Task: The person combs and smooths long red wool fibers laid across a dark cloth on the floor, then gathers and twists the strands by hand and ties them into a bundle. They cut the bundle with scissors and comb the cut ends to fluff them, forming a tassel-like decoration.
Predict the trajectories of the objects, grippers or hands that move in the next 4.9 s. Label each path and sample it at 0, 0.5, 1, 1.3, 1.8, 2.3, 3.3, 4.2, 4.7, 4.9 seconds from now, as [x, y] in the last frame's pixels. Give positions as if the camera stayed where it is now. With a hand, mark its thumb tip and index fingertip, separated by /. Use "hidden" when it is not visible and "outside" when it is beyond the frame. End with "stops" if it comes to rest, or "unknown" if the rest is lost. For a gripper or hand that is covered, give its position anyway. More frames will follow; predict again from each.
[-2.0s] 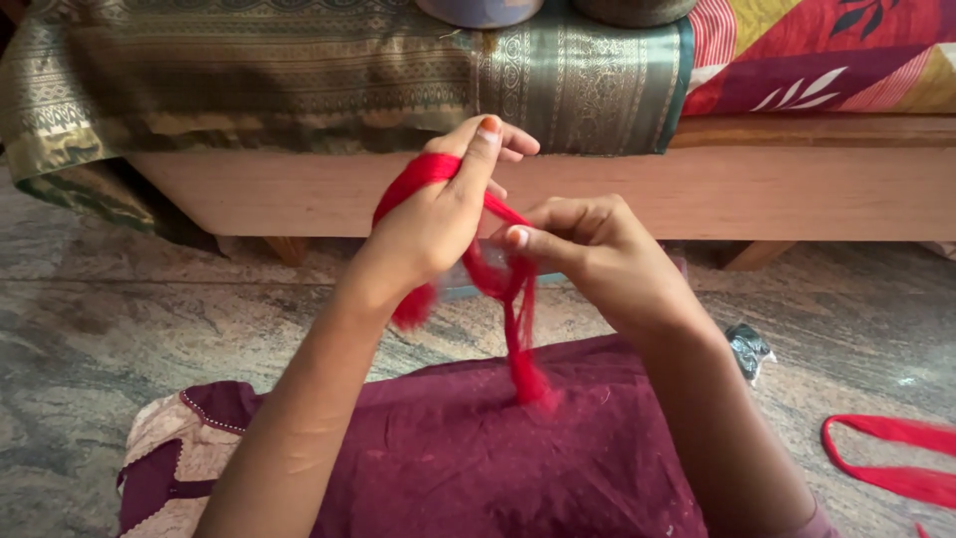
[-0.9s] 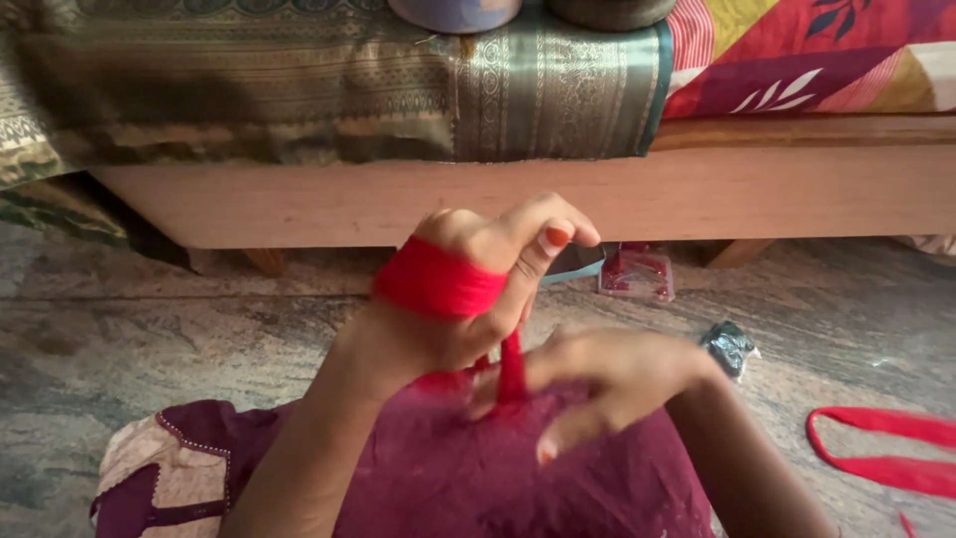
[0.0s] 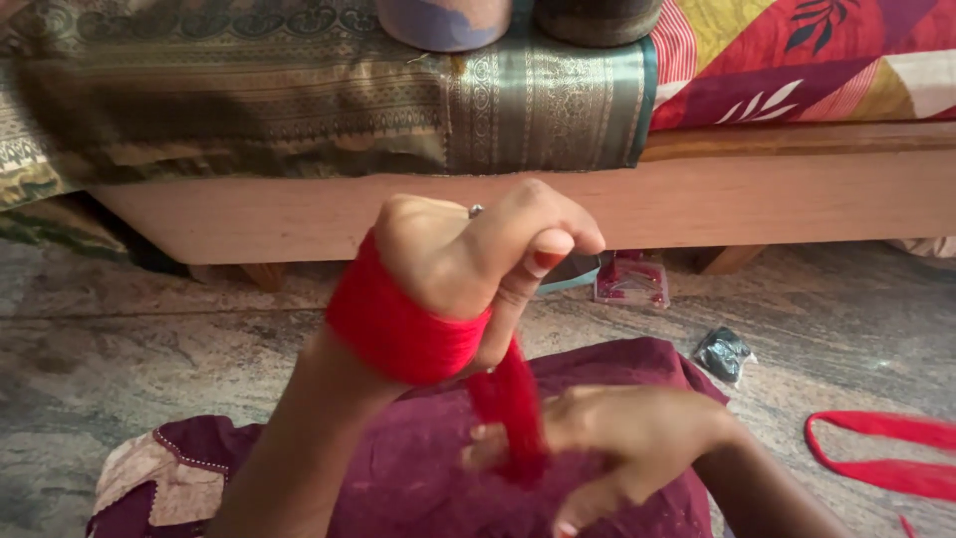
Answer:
long red wool fiber hank: [406, 326] [368, 270] [360, 195] [333, 186] [419, 264] [364, 254] [428, 321] [417, 309] [412, 252] [412, 244]
left hand: [576, 235]/[573, 237] [498, 126]/[516, 156] [446, 58]/[482, 79] [409, 80]/[439, 103] [472, 200]/[485, 207] [371, 174]/[400, 188] [456, 231]/[473, 242] [438, 236]/[470, 253] [459, 168]/[480, 208] [464, 152]/[486, 202]
right hand: outside/[470, 481] outside/[507, 533] outside/[550, 532] [610, 447]/[596, 449] [484, 303]/[466, 308] [515, 352]/[500, 359] [559, 359]/[546, 332] [515, 353]/[503, 374] [493, 298]/[482, 290] [506, 293]/[499, 292]

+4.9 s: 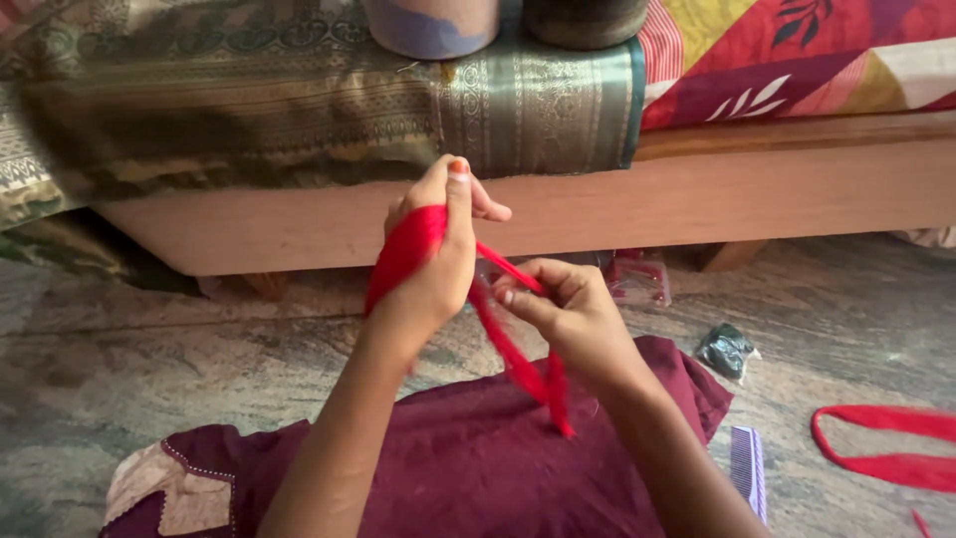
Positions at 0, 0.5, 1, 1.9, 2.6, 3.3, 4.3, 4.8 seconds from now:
long red wool fiber hank: [411, 247] [420, 243] [396, 224] [460, 309] [366, 297] [408, 318] [428, 328] [426, 395]
long red wool fiber hank: hidden hidden hidden hidden hidden hidden [522, 343] [885, 365]
left hand: [458, 158]/[481, 206] [471, 153]/[494, 205] [438, 156]/[476, 200] [531, 245]/[532, 253] [377, 199]/[403, 228] [442, 245]/[459, 270] [465, 287]/[506, 306] [350, 381]/[399, 372]
right hand: [503, 294]/[496, 294] [517, 300]/[513, 300] [536, 308]/[520, 310] [541, 327]/[524, 288] [574, 410]/[561, 421] [484, 359]/[471, 368] [553, 346]/[548, 363] [894, 306]/[919, 317]

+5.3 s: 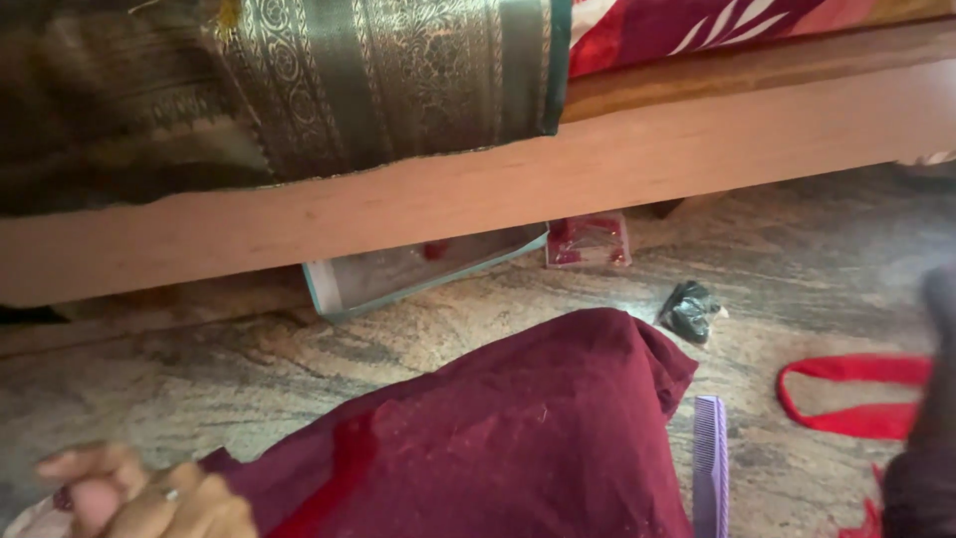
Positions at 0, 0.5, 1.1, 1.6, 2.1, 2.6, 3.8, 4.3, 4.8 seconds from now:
long red wool fiber hank: [356, 436] [334, 481] [219, 343] [208, 297] [201, 211] [194, 214] [202, 208] [176, 310] [238, 341]
long red wool fiber hank: [848, 297] [837, 317] [851, 346] stops
right hand: [870, 290]/[879, 300] [765, 332]/[783, 331] [417, 271]/[385, 230] [342, 312]/[325, 292] [389, 281]/[378, 263] [397, 272]/[392, 244] [491, 384]/[491, 384] [584, 418]/[578, 409] [415, 351]/[392, 365]

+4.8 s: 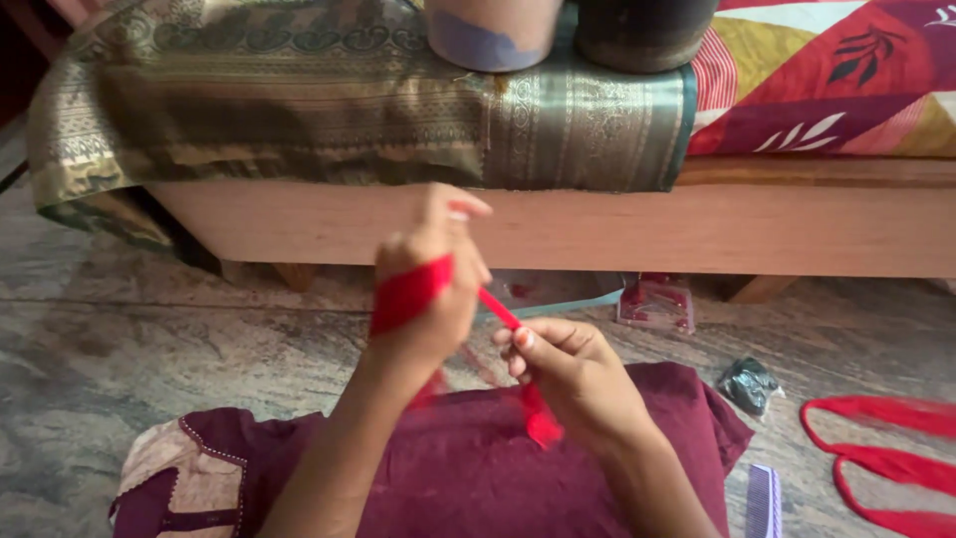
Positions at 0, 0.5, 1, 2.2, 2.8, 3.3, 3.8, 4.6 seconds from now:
long red wool fiber hank: [412, 293] [380, 269] [350, 249] [484, 280] [480, 248] [463, 223] [464, 245] [463, 277]
thin wisp of red fibers: hidden [465, 348] [479, 362] hidden [535, 351] [520, 337] [510, 345] [489, 387]
left hand: [464, 212]/[488, 216] [392, 188]/[413, 206] [361, 176]/[389, 198] [545, 193]/[554, 195] [552, 158]/[561, 178] [523, 161]/[540, 194] [541, 171]/[556, 200] [525, 208]/[534, 218]
right hand: [520, 335]/[500, 342] [563, 419]/[552, 423] [668, 451]/[655, 454] [543, 318]/[535, 311] [566, 310]/[552, 303] [574, 310]/[555, 302] [633, 443]/[615, 440] [524, 315]/[498, 312]

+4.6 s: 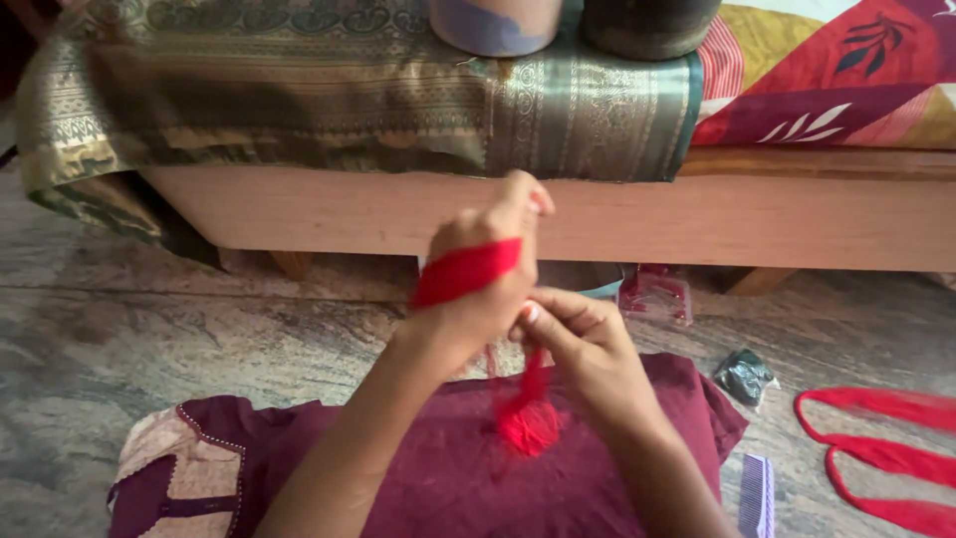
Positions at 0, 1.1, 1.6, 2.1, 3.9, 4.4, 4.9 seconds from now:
long red wool fiber hank: [469, 271] [502, 301] [804, 356] outside hidden hidden [880, 485]
thin wisp of red fibers: [493, 381] [524, 388] [487, 435] [396, 458] outside outside hidden
left hand: [533, 201]/[542, 211] [499, 234]/[521, 255] [390, 373]/[402, 376] [267, 418]/[271, 425] outside unknown
right hand: [530, 310]/[503, 306] [582, 357]/[566, 375] [902, 321]/[911, 321] outside unknown

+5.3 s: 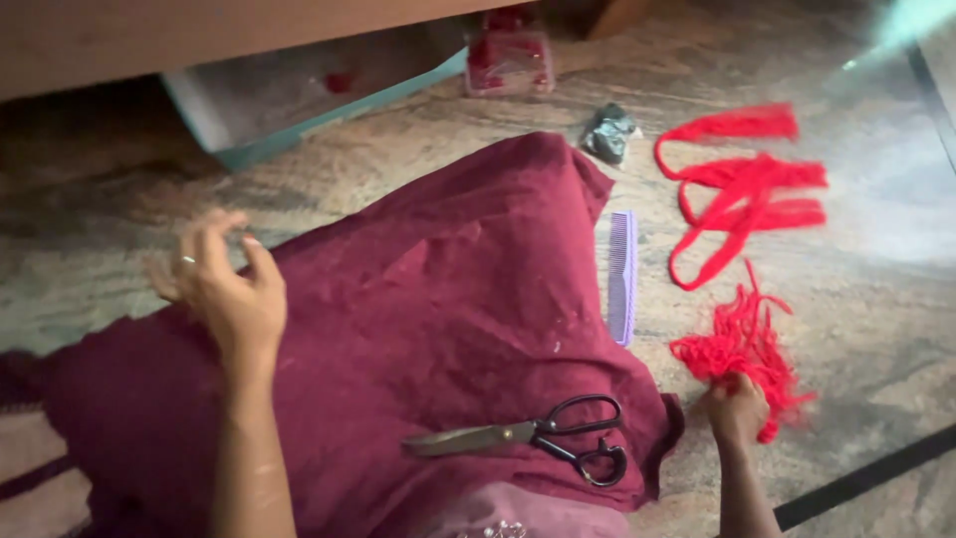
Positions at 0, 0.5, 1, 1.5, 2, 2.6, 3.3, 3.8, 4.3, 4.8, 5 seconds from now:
tangled clump of red yarn: [741, 356] [776, 373] [497, 280] [397, 297] [395, 299] [391, 290] [352, 172] [452, 153] [429, 259] [406, 254] [395, 253]
left hand: [245, 241]/[242, 230] [318, 287]/[313, 283] [442, 319]/[429, 272] [388, 313]/[377, 301] [366, 296]/[369, 289] [385, 286]/[370, 247] [365, 148]/[372, 78] [432, 260]/[431, 226] [392, 284]/[388, 267] [429, 212]/[436, 204] [432, 211]/[436, 204]
right hand: [721, 382]/[727, 381] [801, 381]/[807, 382] [535, 258]/[527, 248] [508, 224]/[500, 217] [448, 293]/[461, 276] [444, 255]/[441, 267] [398, 160]/[370, 134] [491, 54]/[472, 40] [485, 205]/[480, 211] [477, 214]/[470, 196] [458, 225]/[459, 193]

